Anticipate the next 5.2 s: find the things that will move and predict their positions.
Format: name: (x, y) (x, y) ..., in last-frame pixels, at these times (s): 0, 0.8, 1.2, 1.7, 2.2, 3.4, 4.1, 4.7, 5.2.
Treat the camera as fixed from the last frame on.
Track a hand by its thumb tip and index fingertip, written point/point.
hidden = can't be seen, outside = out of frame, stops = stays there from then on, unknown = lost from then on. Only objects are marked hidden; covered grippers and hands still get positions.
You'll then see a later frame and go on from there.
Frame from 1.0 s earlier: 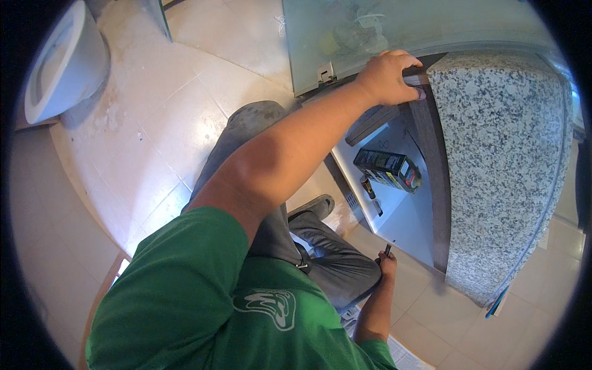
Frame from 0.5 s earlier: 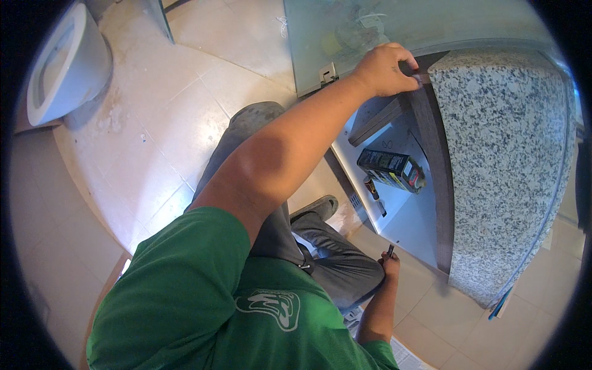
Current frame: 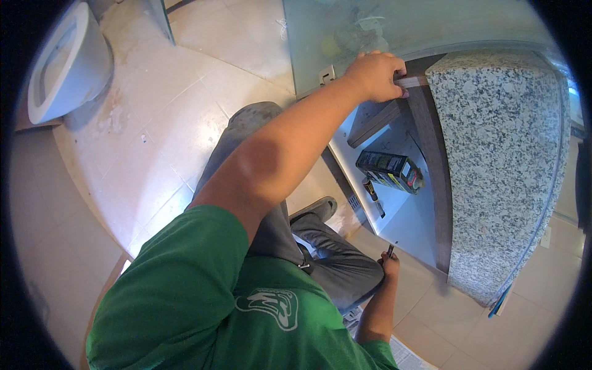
left hand: (404, 96)/(398, 75) (396, 89)/(393, 76) (397, 89)/(393, 75) (403, 89)/(396, 74) (420, 87)/(412, 70) (425, 80)/(419, 68) (420, 83)/(413, 65) (391, 78)/(388, 72) (379, 82)/(386, 77)

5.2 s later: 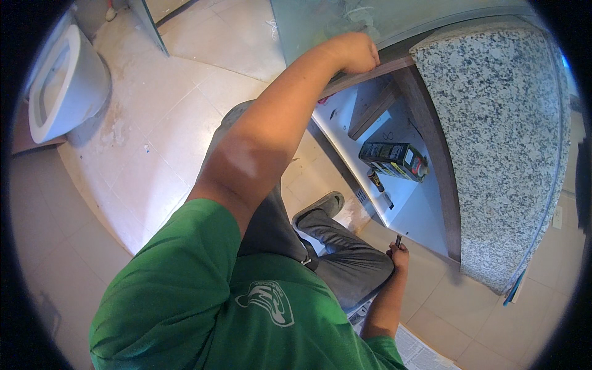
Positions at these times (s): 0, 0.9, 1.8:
left hand: (369, 69)/(375, 63) (356, 71)/(361, 70) (330, 23)/(332, 27)

